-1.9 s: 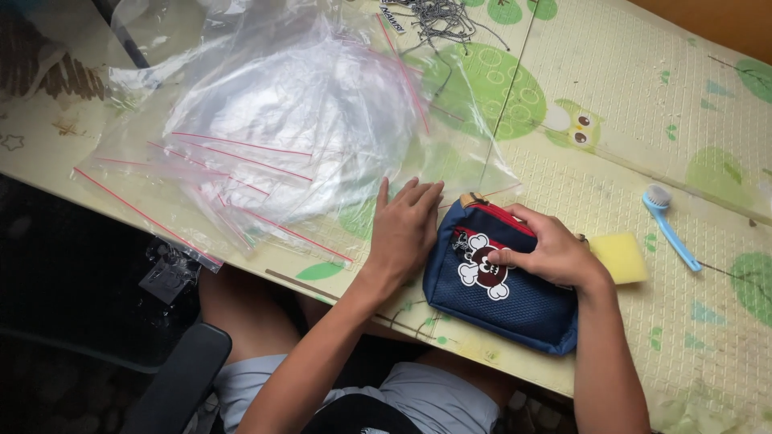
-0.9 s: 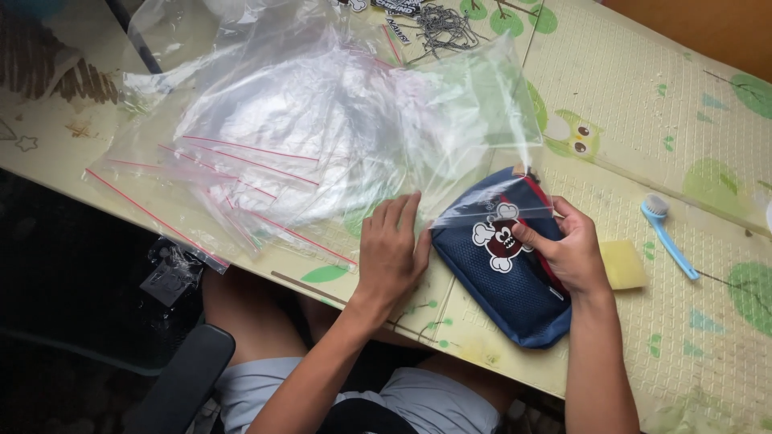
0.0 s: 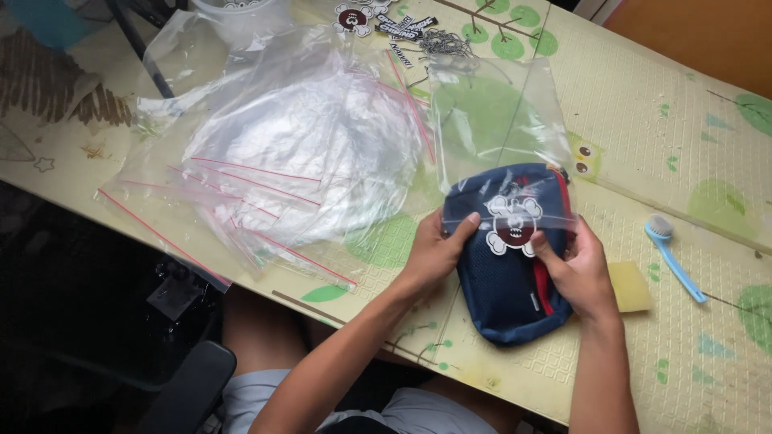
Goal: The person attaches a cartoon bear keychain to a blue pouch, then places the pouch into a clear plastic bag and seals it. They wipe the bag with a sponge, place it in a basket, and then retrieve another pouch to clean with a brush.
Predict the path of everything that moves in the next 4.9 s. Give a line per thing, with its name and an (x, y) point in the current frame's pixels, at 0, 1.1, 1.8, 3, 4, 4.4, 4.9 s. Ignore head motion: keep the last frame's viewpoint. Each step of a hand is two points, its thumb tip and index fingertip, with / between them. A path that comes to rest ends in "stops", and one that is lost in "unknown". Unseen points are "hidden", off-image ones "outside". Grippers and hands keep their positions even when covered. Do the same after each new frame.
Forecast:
navy pouch with red zippers and skull tag: (511, 256) (499, 223) (506, 193) (494, 176) (499, 171) stops
clear zip bag: (501, 145) (498, 155) (505, 165) (497, 160) (500, 175) (501, 181) (504, 180)
left hand: (485, 211)/(477, 219) (492, 220)/(484, 212) (487, 228)/(472, 188) (459, 208)/(433, 171) (465, 224)/(456, 190) (471, 237)/(449, 202) (437, 62)/(418, 50)
right hand: (527, 229)/(541, 216) (529, 228)/(561, 203) (520, 240)/(562, 208) (521, 244)/(545, 211) (520, 237)/(555, 234) (515, 242)/(553, 240) (516, 242)/(525, 241)

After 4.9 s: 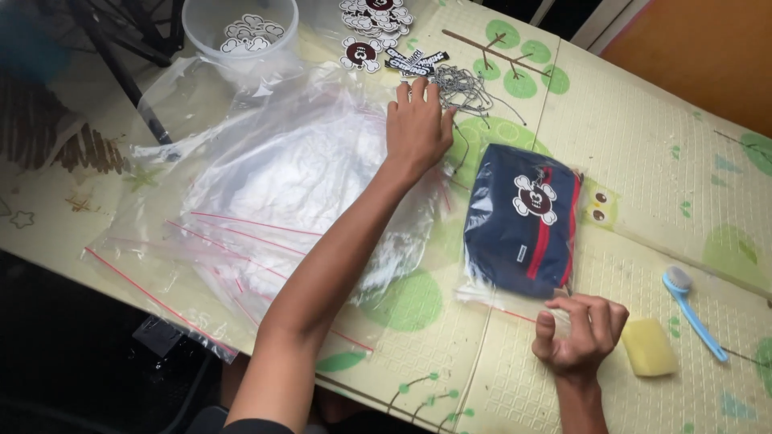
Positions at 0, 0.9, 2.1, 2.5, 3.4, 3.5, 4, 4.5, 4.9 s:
white NAWRI sticker: (415, 94) (411, 83) (582, 313) (601, 333) (532, 308) (543, 279) (537, 272) stops
left hand: (454, 109)/(435, 96) (406, 100)/(400, 85) (520, 146)/(502, 148) (502, 316)/(532, 246) (490, 301)/(495, 299) (489, 303)/(497, 304) (484, 300)/(455, 298) (465, 290)/(458, 298) (469, 297)/(461, 309)
right hand: (546, 314)/(551, 307) (423, 96)/(427, 88) (593, 317)/(583, 294) (598, 343)/(610, 334) (500, 339)/(529, 295) (501, 323)/(531, 274) (510, 312)/(518, 284) (510, 336)/(496, 328) (524, 340)/(510, 333)

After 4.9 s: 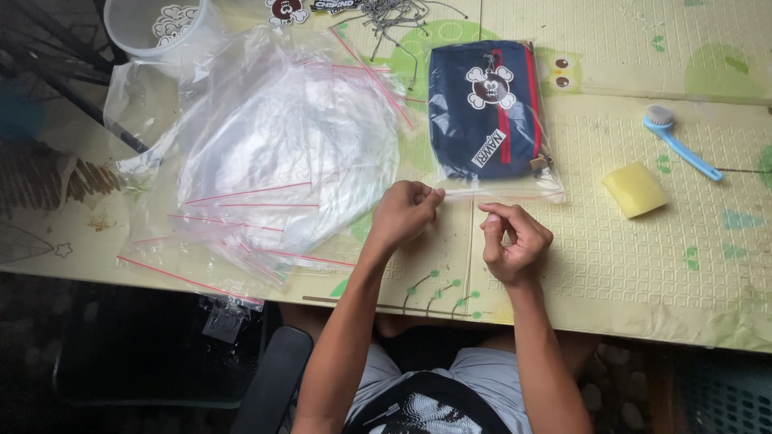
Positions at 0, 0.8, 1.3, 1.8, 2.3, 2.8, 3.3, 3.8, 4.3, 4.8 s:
navy pouch with red zippers and skull tag: (485, 111) (493, 147) (490, 147) (488, 148) (487, 149) (486, 151) stops
clear zip bag: (489, 121) (499, 158) (496, 159) (494, 159) (494, 159) (491, 162) stops
white NAWRI sticker: (487, 148) (514, 183) (511, 184) (510, 184) (508, 184) (507, 188) stops
left hand: (438, 193)/(439, 208) (478, 250)/(475, 258) (470, 253)/(473, 257) (480, 252)/(477, 260) (481, 251)/(478, 256) (476, 247)/(474, 252) stops
right hand: (495, 213)/(481, 210) (496, 237)/(482, 256) (488, 237)/(485, 252) (487, 242)/(488, 256) (492, 238)/(486, 245) (492, 239)/(490, 248) (500, 238)/(493, 244) (508, 239)/(503, 243) (520, 237)/(513, 241) (532, 236)/(526, 243)

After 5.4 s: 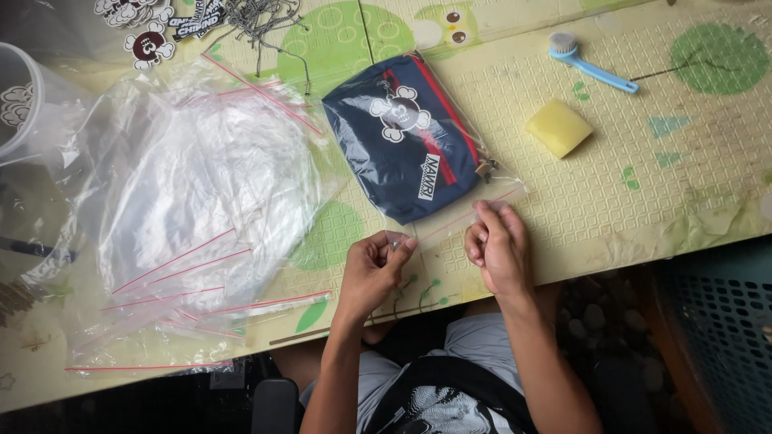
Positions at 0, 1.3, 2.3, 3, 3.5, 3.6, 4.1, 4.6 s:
left hand: (416, 246)/(414, 251) (416, 249)/(415, 254) (475, 136)/(424, 79) (474, 139)/(426, 87) (468, 132)/(420, 81) (459, 123)/(424, 89) (474, 205)/(438, 160) (474, 204)/(434, 164)
right hand: (481, 204)/(477, 210) (510, 193)/(501, 201) (526, 196)/(500, 194) (512, 194)/(491, 199) (507, 193)/(491, 200) (507, 194)/(491, 201) (503, 195)/(500, 220) (501, 193)/(503, 216)

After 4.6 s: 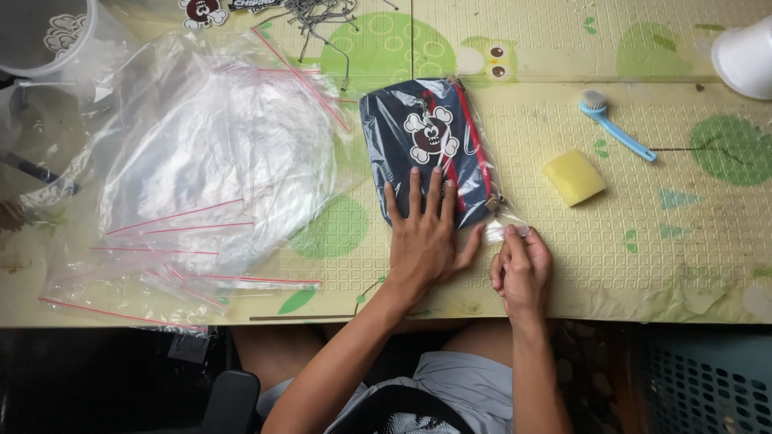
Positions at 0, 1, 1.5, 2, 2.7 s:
clear zip bag: (432, 165) (430, 174) (423, 178) (423, 179) (426, 173)
left hand: (483, 230)/(452, 184) (470, 236)/(438, 199) (458, 241)/(437, 218) (463, 237)/(441, 232) (464, 228)/(443, 222)

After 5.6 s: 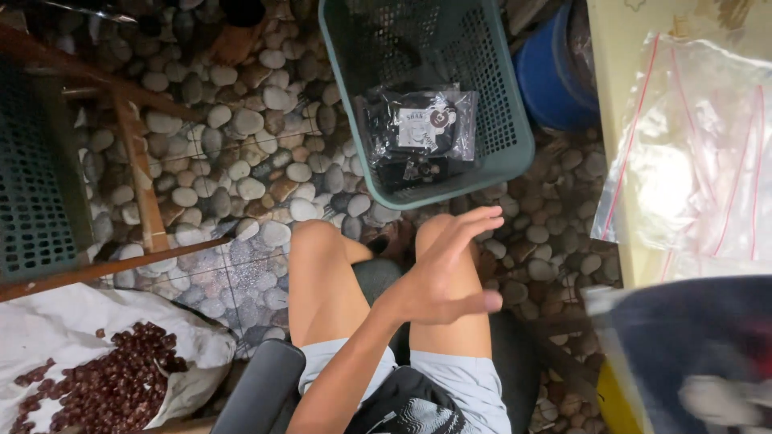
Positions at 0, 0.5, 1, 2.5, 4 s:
navy pouch with red zippers and skull tag: hidden (425, 208) (407, 111) (415, 92) (415, 92)
clear zip bag: hidden (440, 209) (416, 112) (422, 91) (422, 91)
white NAWRI sticker: hidden (471, 222) (434, 114) (427, 88) hidden
clear zip bag: hidden hidden hidden (521, 184) (713, 193)
left hand: (502, 302)/(502, 218) (372, 194)/(355, 184) (376, 101)/(359, 96) (363, 100)/(356, 85) (713, 145)/(761, 111)

